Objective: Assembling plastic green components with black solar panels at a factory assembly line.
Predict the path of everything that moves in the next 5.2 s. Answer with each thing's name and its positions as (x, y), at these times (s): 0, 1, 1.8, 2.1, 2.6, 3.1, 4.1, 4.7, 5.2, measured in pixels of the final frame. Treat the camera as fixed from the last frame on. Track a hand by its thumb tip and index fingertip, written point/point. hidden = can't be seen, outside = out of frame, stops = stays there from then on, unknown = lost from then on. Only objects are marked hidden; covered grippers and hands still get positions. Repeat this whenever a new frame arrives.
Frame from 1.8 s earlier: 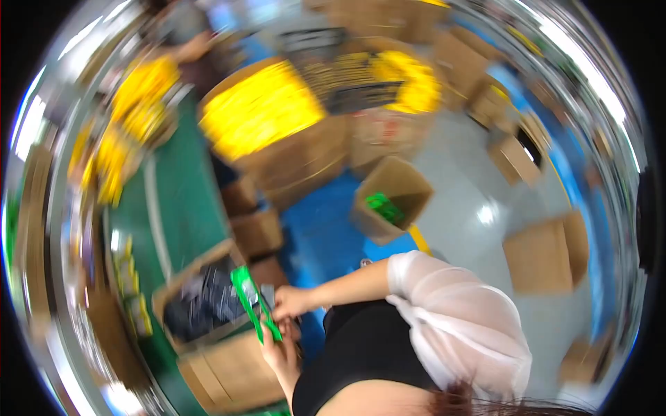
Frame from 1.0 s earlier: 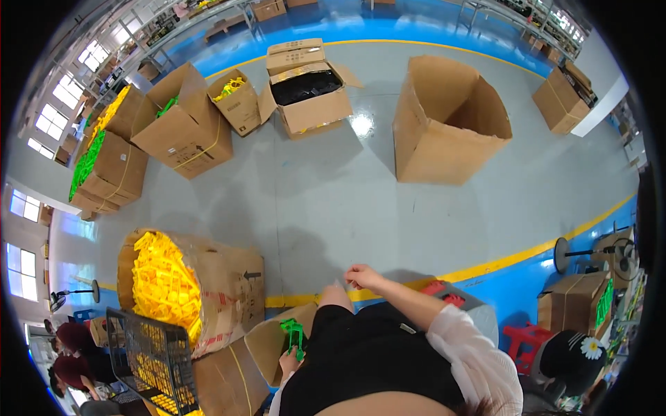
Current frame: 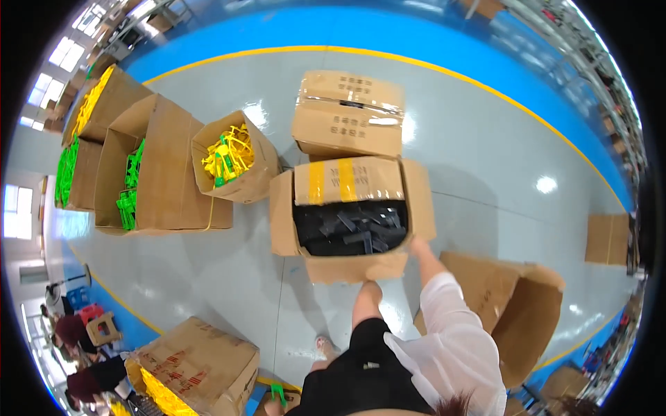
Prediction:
green plastic flashlight housing: (278, 394) (364, 405) outside outside outside outside outside outside outside
white utility knife: hidden (299, 296) outside outside outside hidden hidden hidden hidden
left hand: (262, 386)/(258, 387) (375, 406)/(377, 407) outside outside outside outside outside outside outside
right hand: (411, 242)/(412, 241) (309, 298)/(312, 292) outside outside outside unknown

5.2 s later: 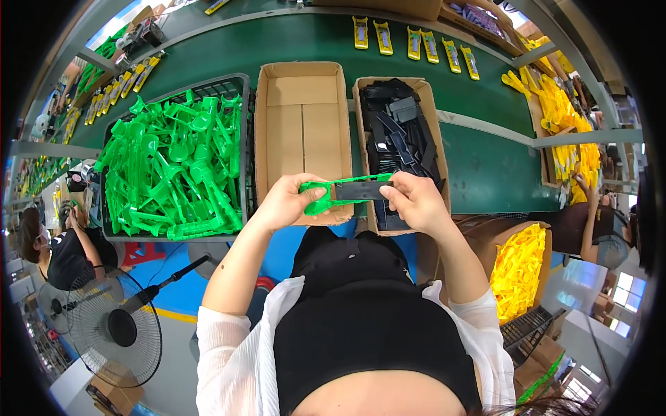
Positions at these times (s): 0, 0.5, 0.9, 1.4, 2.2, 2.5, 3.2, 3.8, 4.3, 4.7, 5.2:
green plastic flashlight housing: (347, 192) (377, 204) (381, 205) (308, 84) stops
black solar panel: (360, 190) (374, 200) (379, 201) (351, 150) (309, 85) stops
green plastic flashlight housing: hidden hidden hidden hidden (263, 136) (341, 181) (328, 218) (309, 146) (294, 126) (301, 136) (304, 174)
black solar panel: hidden hidden hidden hidden hidden hidden (399, 150) (334, 176) (315, 154) (315, 159) (318, 177)
left hand: (325, 191)/(330, 190) (350, 202)/(356, 199) (373, 206)/(364, 204) (296, 109)/(301, 90) (231, 134)/(230, 125) (304, 171)/(306, 156) (296, 196)/(302, 155) (282, 163)/(300, 160) (280, 153)/(301, 146) (285, 165)/(297, 152) (278, 178)/(282, 171)
right hand: (384, 189)/(392, 196) (392, 194)/(409, 191) (381, 204)/(396, 189) (406, 165)/(417, 158) (421, 160)/(423, 165) (433, 150)/(434, 149) (407, 160)/(409, 156) (338, 170)/(338, 157) (321, 180)/(320, 172) (340, 160)/(329, 164) (336, 173)/(342, 184)

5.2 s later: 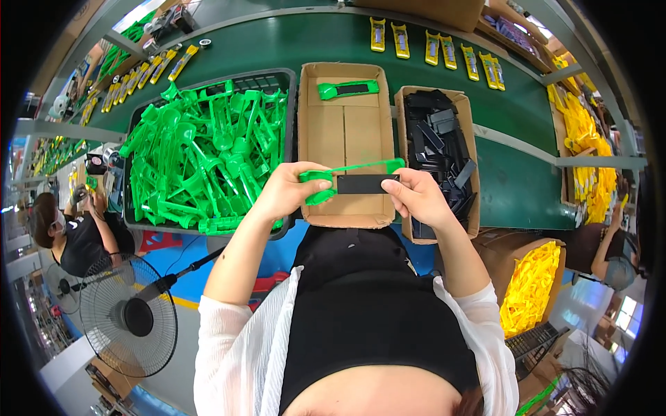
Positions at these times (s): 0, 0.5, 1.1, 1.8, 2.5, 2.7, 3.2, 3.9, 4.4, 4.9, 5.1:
green plastic flashlight housing: (352, 180) (353, 185) (356, 191) (369, 189) (368, 151) (346, 96) (340, 100) stops
black solar panel: (367, 184) (363, 183) (366, 188) (376, 188) (372, 151) (349, 97) (344, 100) stops
green plastic flashlight housing: hidden hidden hidden hidden hidden hidden hidden hidden (218, 143) (340, 139) (359, 149)
black solar panel: hidden hidden hidden hidden hidden (464, 177) (461, 160) (424, 168) (370, 161) (343, 169) (350, 178)
left hand: (327, 182)/(330, 174) (332, 185)/(337, 183) (340, 190)/(345, 186) (363, 186)/(355, 184) (373, 153)/(356, 143) (339, 104)/(343, 88) (323, 112)/(318, 94) (220, 141)/(208, 142) (219, 171)/(229, 163) (325, 169)/(335, 163) (340, 179)/(346, 172)
right hand: (386, 183)/(389, 193) (378, 181)/(387, 188) (379, 182)/(400, 182) (371, 192)/(392, 184) (407, 179)/(415, 169) (453, 183)/(464, 183) (455, 169)/(458, 175) (418, 172)/(418, 171) (369, 164)/(372, 154) (357, 169)/(351, 173) (371, 182)/(367, 192)

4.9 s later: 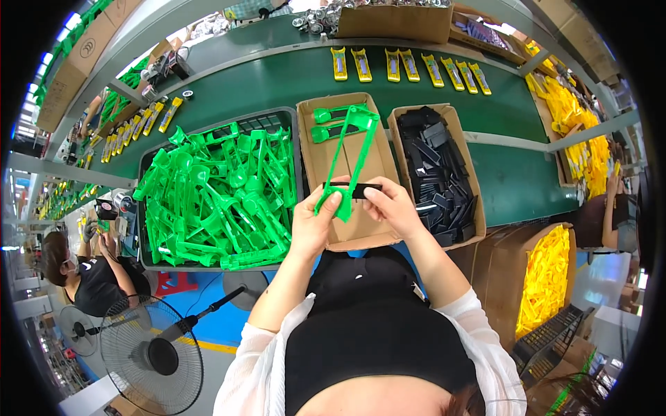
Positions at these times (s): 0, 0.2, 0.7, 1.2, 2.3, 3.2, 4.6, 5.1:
green plastic flashlight housing: (348, 163) (371, 170) (309, 141) (338, 129) (380, 186) (385, 195) (388, 206) (388, 197)
black solar panel: (354, 190) (368, 198) (386, 166) (382, 166) (396, 184) (390, 192) (393, 203) (395, 196)
left hand: (338, 192)/(346, 186) (353, 200)/(357, 193) (311, 167)/(305, 159) (351, 166)/(328, 151) (354, 189)/(357, 183) (366, 199)/(362, 196) (361, 212)/(355, 205) (374, 199)/(364, 197)
right hand: (366, 189)/(361, 193) (380, 199)/(378, 209) (392, 183)/(392, 184) (385, 186)/(388, 190) (404, 183)/(405, 188) (395, 189)/(411, 191) (393, 201)/(410, 202) (381, 214)/(394, 193)

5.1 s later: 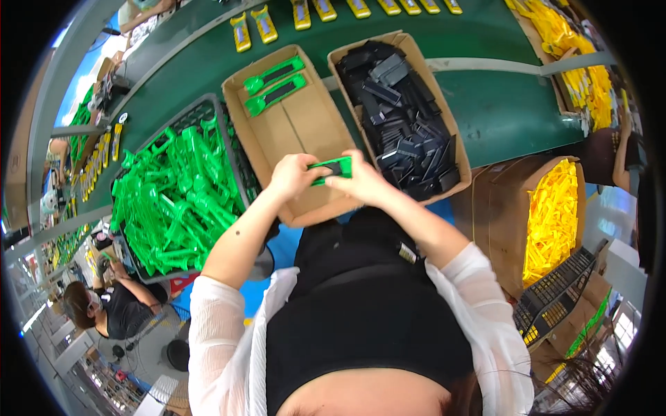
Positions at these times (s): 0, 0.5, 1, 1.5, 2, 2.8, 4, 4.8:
green plastic flashlight housing: (324, 172) (287, 96) stops
black solar panel: (330, 170) (290, 94) stops
green plastic flashlight housing: hidden hidden hidden hidden (250, 163) (256, 150) (313, 178) (317, 179)
black solar panel: hidden hidden (372, 107) (314, 139) (306, 158) (307, 165) (331, 171) (325, 174)
left hand: (323, 167)/(313, 166) (368, 151)/(347, 138) (193, 161)/(188, 160) (212, 187)/(195, 176) (255, 190)/(255, 168) (271, 165)/(279, 158) (293, 180)/(299, 178) (290, 184)/(296, 178)
right hand: (331, 184)/(346, 154) (390, 97)/(390, 97) (380, 113)/(378, 119) (314, 157)/(314, 150) (300, 166)/(309, 162) (305, 174)/(312, 178) (332, 175)/(347, 175) (335, 168)/(355, 164)

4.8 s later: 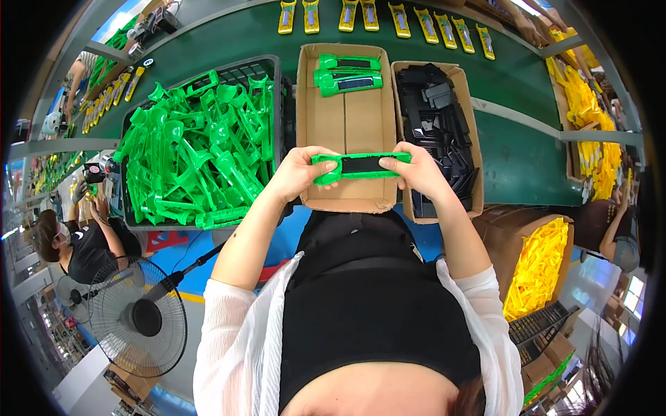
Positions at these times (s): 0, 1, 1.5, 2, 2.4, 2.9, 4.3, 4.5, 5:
green plastic flashlight housing: (360, 166) (343, 95) (341, 102) stops
black solar panel: (367, 164) hidden hidden (346, 101) stops
green plastic flashlight housing: hidden hidden hidden (223, 101) (275, 105) (385, 146) (352, 164) (356, 169) (359, 170)
black solar panel: hidden hidden hidden (397, 161) (343, 126) (365, 144) (361, 161) (363, 166) (365, 168)
left hand: (335, 162)/(341, 159) (340, 110)/(339, 109) (240, 107)/(232, 99) (224, 120)/(219, 122) (275, 138)/(288, 129) (359, 168)/(366, 168) (330, 164)/(336, 161) (333, 168)/(338, 163) (349, 173)/(338, 168)
right hand: (382, 161)/(398, 164) (426, 175)/(435, 165) (430, 142)/(428, 143) (398, 147)/(398, 147) (366, 122)/(356, 120) (360, 162)/(364, 144) (376, 156)/(402, 154) (377, 160)/(396, 162) (379, 165)/(397, 168)

